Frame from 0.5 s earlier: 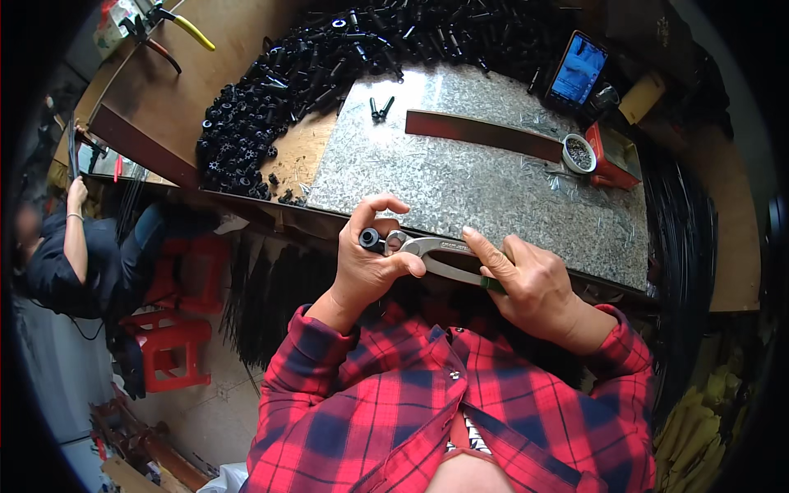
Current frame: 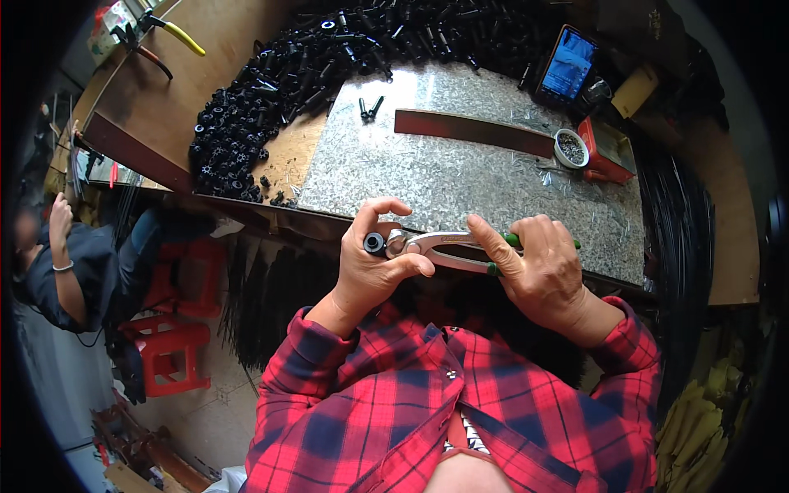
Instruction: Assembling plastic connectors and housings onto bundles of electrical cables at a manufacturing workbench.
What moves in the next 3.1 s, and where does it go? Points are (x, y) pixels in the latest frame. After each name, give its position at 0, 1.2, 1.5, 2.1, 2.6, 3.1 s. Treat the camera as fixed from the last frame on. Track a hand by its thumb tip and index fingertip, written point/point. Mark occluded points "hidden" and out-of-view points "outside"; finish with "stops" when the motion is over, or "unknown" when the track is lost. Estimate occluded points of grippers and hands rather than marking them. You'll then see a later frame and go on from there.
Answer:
green-handled metal pincers: (475, 250) (461, 283) (506, 252) (489, 190) (483, 186) (483, 186)
black rod bundle with round plastic hub: (375, 244) (383, 258) (296, 241) (268, 299) (310, 285) hidden
left hand: (440, 267)/(403, 211) (436, 270)/(412, 226) (196, 233)/(238, 159) (193, 236)/(212, 225) (290, 238)/(276, 219) (329, 246)/(319, 223)
right hand: (506, 253)/(473, 217) (504, 300)/(476, 253) (510, 279)/(503, 220) (520, 213)/(527, 181) (652, 256)/(663, 259) (650, 246)/(652, 246)

